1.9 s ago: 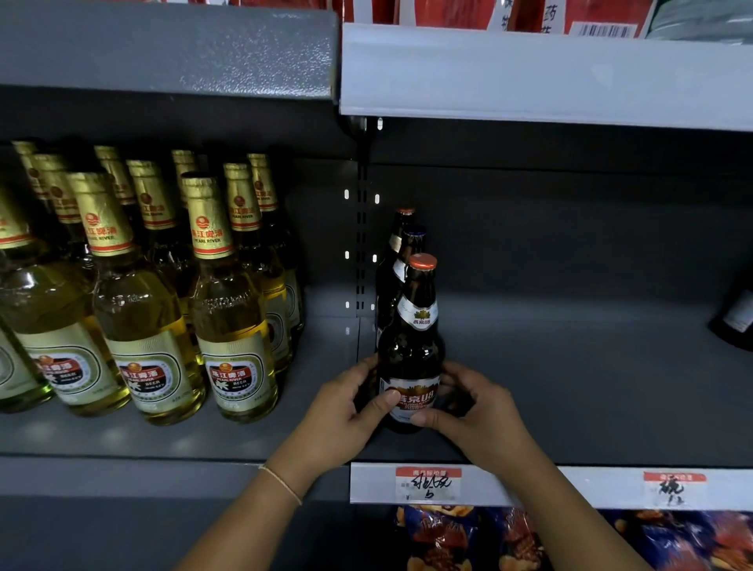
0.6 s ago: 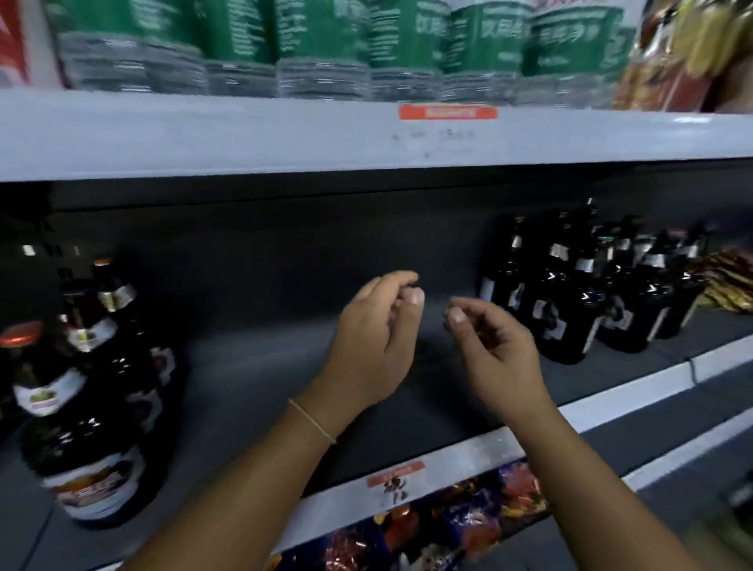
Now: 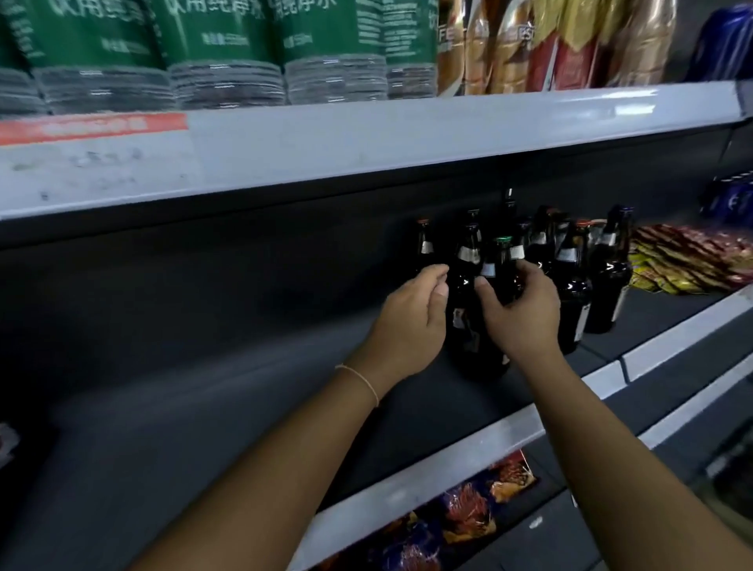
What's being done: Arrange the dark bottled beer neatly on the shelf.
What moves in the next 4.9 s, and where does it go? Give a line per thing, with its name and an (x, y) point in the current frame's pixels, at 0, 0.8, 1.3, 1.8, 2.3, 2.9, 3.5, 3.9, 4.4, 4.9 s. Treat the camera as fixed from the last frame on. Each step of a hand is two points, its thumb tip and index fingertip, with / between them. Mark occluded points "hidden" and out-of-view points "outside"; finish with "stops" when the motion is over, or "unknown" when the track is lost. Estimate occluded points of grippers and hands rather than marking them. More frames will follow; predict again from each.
dark beer bottle with green cap: (492, 312) (327, 347) (105, 393) (32, 391) (32, 387) (41, 385) (48, 382) (48, 378) stops
left hand: (441, 283)/(445, 264) (297, 331)/(304, 300) (86, 383)/(97, 351) (29, 406)/(34, 377) (50, 417)/(21, 397) outside/(23, 401) outside/(27, 404) outside/(42, 393) outside/(37, 397) (113, 397)/(103, 371)
right hand: (478, 279)/(513, 264) (332, 316)/(334, 305) (114, 360)/(117, 347) (44, 364)/(50, 349) outside/(54, 341) (71, 408)/(95, 372) (94, 425)/(100, 384) (96, 421)/(88, 380) (90, 420)/(84, 382) (148, 339)/(157, 312)

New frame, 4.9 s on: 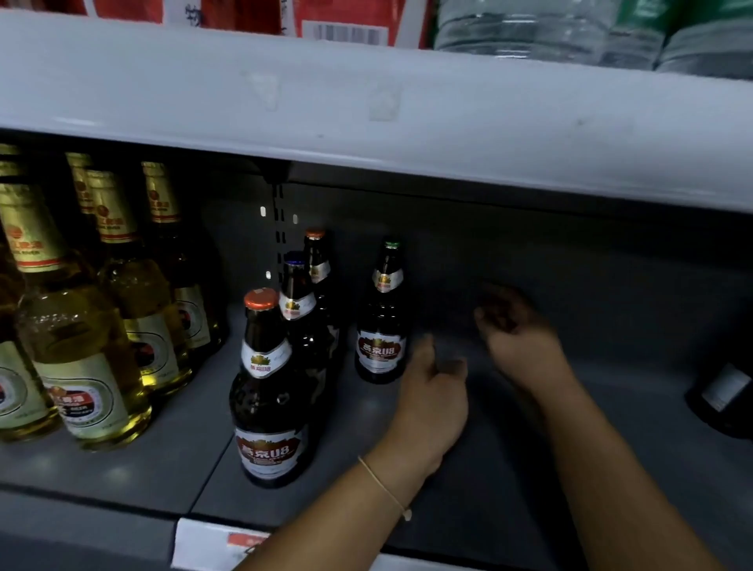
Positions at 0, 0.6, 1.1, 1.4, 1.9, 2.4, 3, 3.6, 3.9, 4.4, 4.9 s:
dark beer bottle with blue cap: hidden outside outside outside (711, 413) (456, 377) (378, 362) (381, 358) stops
left hand: (456, 357)/(442, 327) outside outside outside (680, 424)/(660, 356) (484, 413)/(460, 346) (395, 391)/(352, 336) (372, 433)/(337, 366) (364, 451)/(344, 365) (367, 450)/(342, 360) (371, 451)/(346, 359)
right hand: (474, 312)/(481, 288) outside outside outside (695, 333)/(712, 345) (453, 318)/(469, 335) (368, 306)/(412, 318) (384, 421)/(394, 361) (372, 423)/(393, 373) (369, 418)/(396, 371) (373, 413)/(401, 368)

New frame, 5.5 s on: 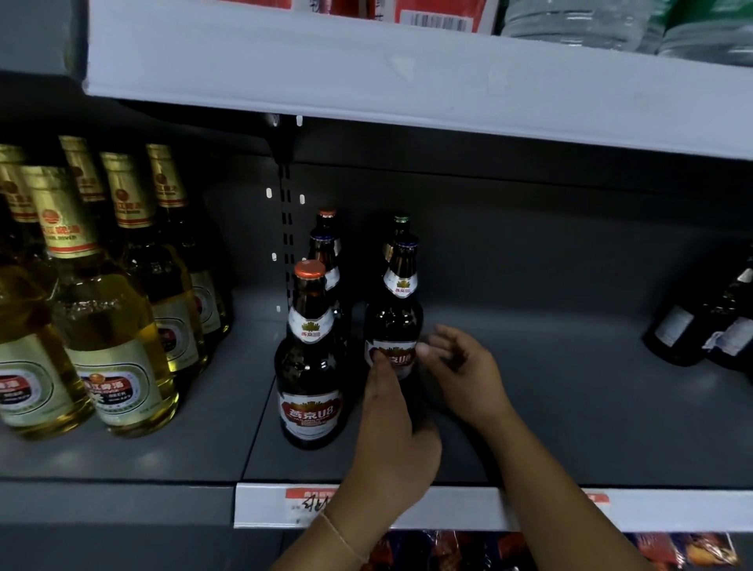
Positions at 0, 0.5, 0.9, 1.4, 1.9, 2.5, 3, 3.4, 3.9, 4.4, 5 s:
dark beer bottle with orange cap: (682, 318) (682, 318) (672, 315) (651, 311) (579, 334) (453, 344) (412, 353) (411, 353) (410, 359) stops
left hand: (416, 414)/(383, 343) (593, 332)/(590, 298) (702, 291)/(691, 268) (696, 300)/(680, 279) (599, 328)/(597, 291) (445, 361)/(449, 308) (408, 408)/(402, 336) (402, 432)/(378, 350) (393, 448)/(380, 370) (380, 462)/(388, 386) (374, 450)/(370, 369)
right hand: (419, 352)/(432, 327) (619, 313)/(614, 304) (737, 289)/(741, 291) (702, 286)/(702, 289) (647, 302)/(651, 305) (484, 316)/(487, 311) (408, 336)/(411, 332) (398, 346)/(410, 315) (421, 419)/(422, 350) (403, 445)/(411, 374) (396, 453)/(406, 386)

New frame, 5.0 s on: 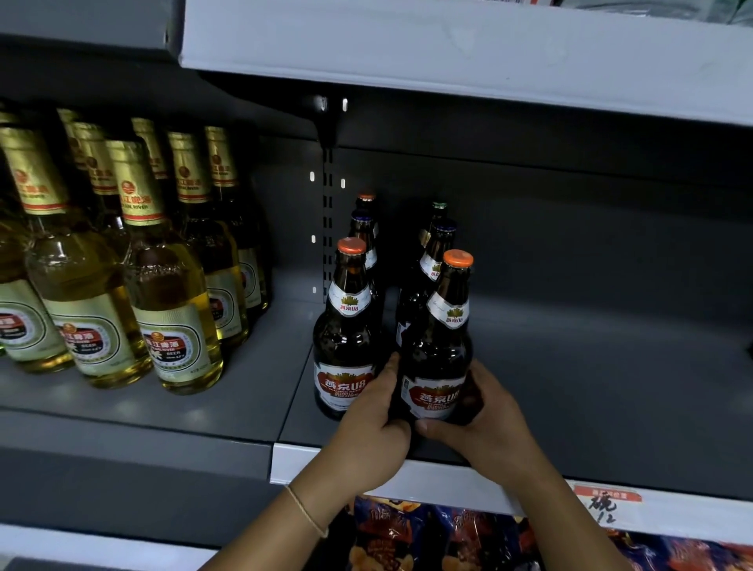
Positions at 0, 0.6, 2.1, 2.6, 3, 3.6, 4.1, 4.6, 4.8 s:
dark beer bottle with orange cap: (437, 347) (435, 347) (421, 351) stops
dark beer bottle with blue cap: outside outside outside outside outside outside (546, 305) (494, 288) (493, 289)
left hand: (401, 425)/(401, 349) (398, 432)/(397, 363) (610, 377)/(627, 334) outside outside (746, 332)/outside (548, 316)/(545, 283) (505, 322)/(473, 279) (502, 330)/(463, 286)
right hand: (422, 431)/(435, 367) (420, 430)/(438, 369) (645, 383)/(647, 350) outside outside outside (558, 259)/(565, 244) (494, 248)/(502, 234) (495, 248)/(506, 226)

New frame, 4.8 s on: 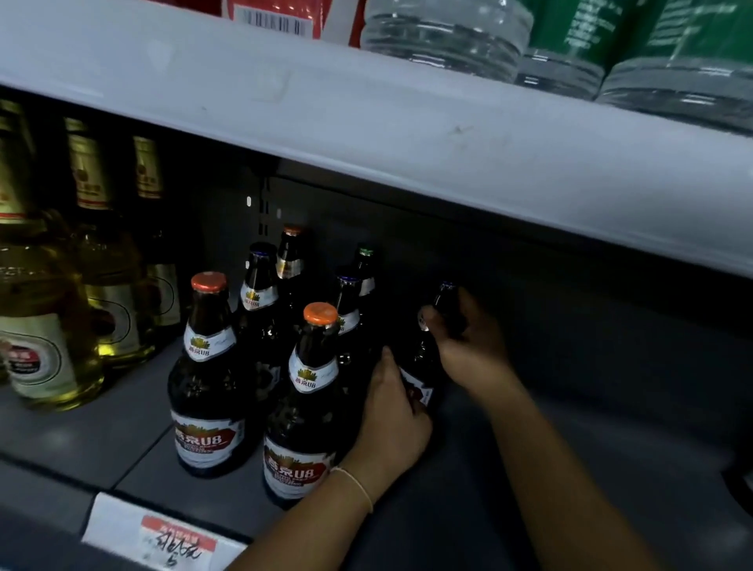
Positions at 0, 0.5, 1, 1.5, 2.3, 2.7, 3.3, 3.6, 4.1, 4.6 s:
dark beer bottle with red cap: outside outside outside outside outside outside outside outside outside (650, 479)
left hand: (417, 401)/(387, 342) (413, 401)/(412, 360) (411, 408)/(416, 376) (409, 413)/(412, 378) (411, 412)/(405, 367) (461, 407)/(457, 361) outside outside outside (584, 450)/(595, 399)
right hand: (422, 307)/(445, 285) (413, 373)/(443, 342) (423, 380)/(433, 357) (407, 404)/(429, 362) (404, 402)/(424, 360) (486, 367)/(501, 342) outside outside outside (676, 431)/(702, 433)

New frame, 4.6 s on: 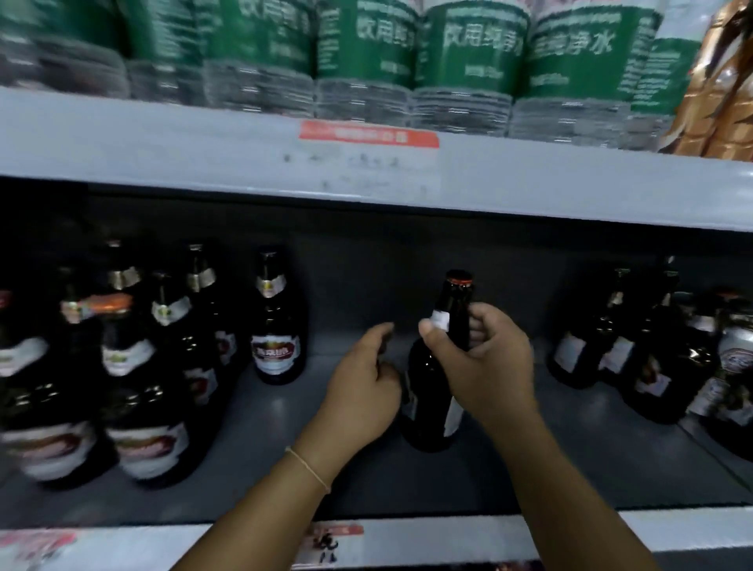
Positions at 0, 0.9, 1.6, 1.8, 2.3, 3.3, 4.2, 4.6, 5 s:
dark beer bottle with red cap: (435, 367) (231, 365) (247, 355) (252, 353) (252, 350) (259, 350) (250, 358) stops
left hand: (385, 361)/(392, 321) (253, 416)/(218, 342) (242, 436)/(220, 361) (244, 436)/(224, 363) (252, 431)/(200, 370) (254, 437)/(221, 365) (320, 407)/(320, 349) (519, 323)/(520, 298) (595, 324)/(585, 303)
right hand: (424, 324)/(441, 321) (222, 332)/(231, 323) (247, 387)/(277, 353) (271, 385)/(275, 351) (259, 395)/(274, 350) (271, 396)/(280, 351) (360, 349)/(356, 329) (554, 333)/(551, 317) (606, 312)/(610, 302)

